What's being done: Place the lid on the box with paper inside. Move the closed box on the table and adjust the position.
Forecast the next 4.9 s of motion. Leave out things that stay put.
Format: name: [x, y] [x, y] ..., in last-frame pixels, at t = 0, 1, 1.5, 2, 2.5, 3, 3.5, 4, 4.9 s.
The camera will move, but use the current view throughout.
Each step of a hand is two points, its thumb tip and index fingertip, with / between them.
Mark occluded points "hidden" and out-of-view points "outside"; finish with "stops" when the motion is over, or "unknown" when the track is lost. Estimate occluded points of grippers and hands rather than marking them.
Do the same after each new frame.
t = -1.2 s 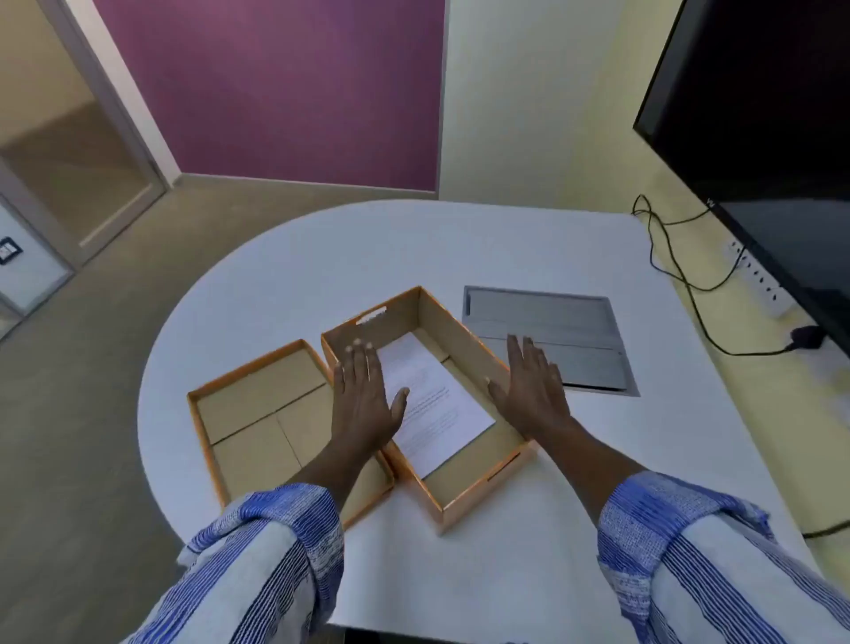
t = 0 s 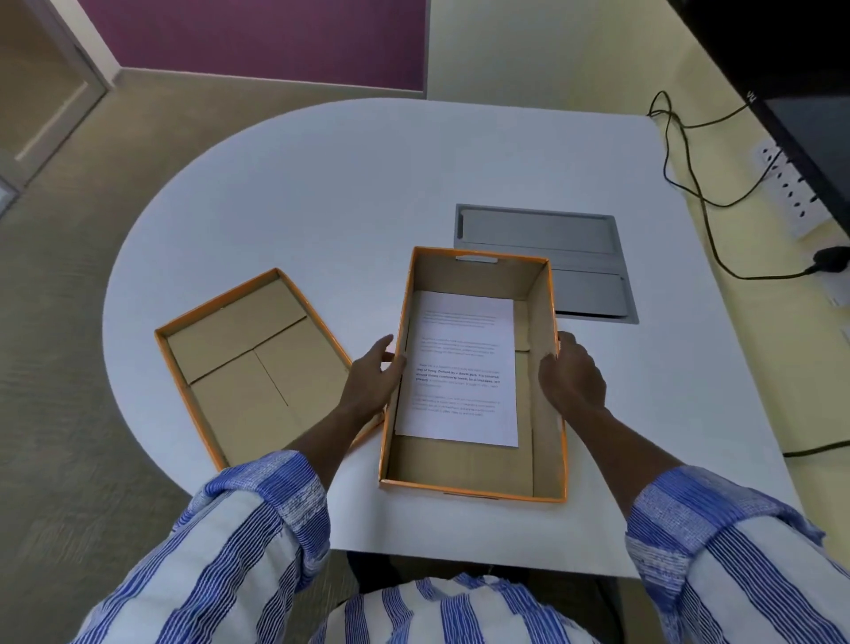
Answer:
orange cardboard box with paper inside: [474, 376] [467, 401] stops
glossy orange box lid: [262, 376] [247, 346] [308, 279] [381, 254] [413, 236] [456, 215] [486, 269] [481, 344] [480, 368]
left hand: [400, 352]/[393, 336] [344, 352]/[343, 352] [368, 295]/[366, 291] [308, 287]/[270, 288] [349, 273]/[340, 255] [409, 251]/[431, 269] [402, 280]/[401, 303] [416, 336]/[394, 345] [455, 479]/[393, 407]
right hand: [550, 357]/[562, 340] [374, 395]/[385, 362] [378, 216]/[382, 247] [474, 282]/[467, 261] [440, 236]/[439, 241] [454, 156]/[450, 177] [585, 235]/[571, 250] [535, 361]/[549, 358] [524, 447]/[560, 406]

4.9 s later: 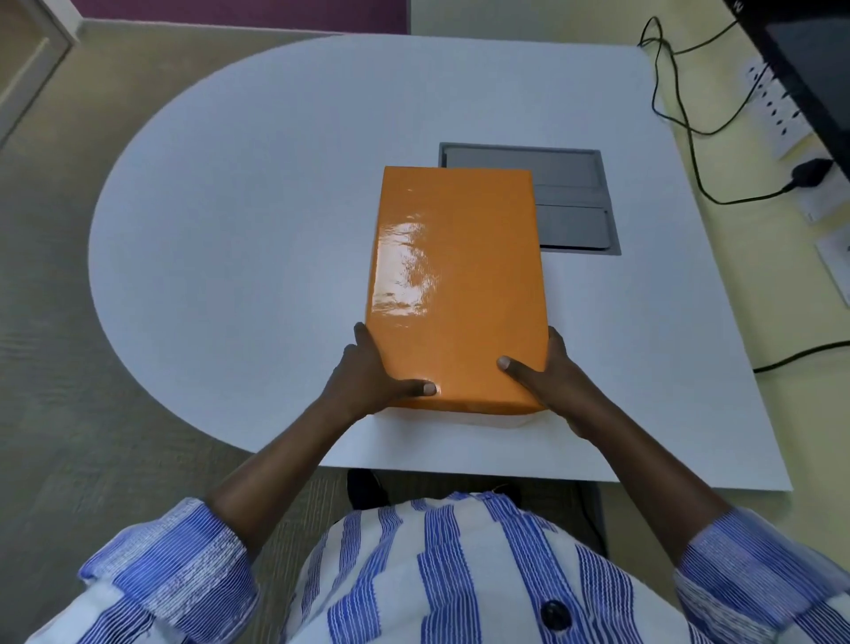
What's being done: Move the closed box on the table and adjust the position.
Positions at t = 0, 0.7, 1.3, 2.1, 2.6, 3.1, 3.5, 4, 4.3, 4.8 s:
orange cardboard box with paper inside: [458, 417] [458, 417] [458, 417] [458, 417] [463, 298] [482, 295] [610, 308] [661, 326] [658, 326] [718, 332]
glossy orange box lid: [458, 284] [460, 289] [458, 301] [461, 306] [462, 298] [479, 296] [602, 309] [648, 326] [648, 324] [706, 330]
left hand: [435, 387]/[376, 328] [422, 264]/[379, 251] [400, 162]/[408, 186] [426, 191]/[393, 193] [421, 229]/[393, 245] [438, 234]/[426, 249] [562, 239]/[532, 253] [594, 245]/[580, 267] [561, 255]/[582, 273] [627, 261]/[631, 275]
right hand: [500, 355]/[537, 322] [520, 260]/[556, 261] [526, 167]/[518, 190] [504, 191]/[528, 208] [505, 241]/[532, 259] [525, 241]/[535, 257] [654, 252]/[654, 269] [698, 262]/[729, 262] [596, 302]/[622, 264] [654, 310]/[671, 273]

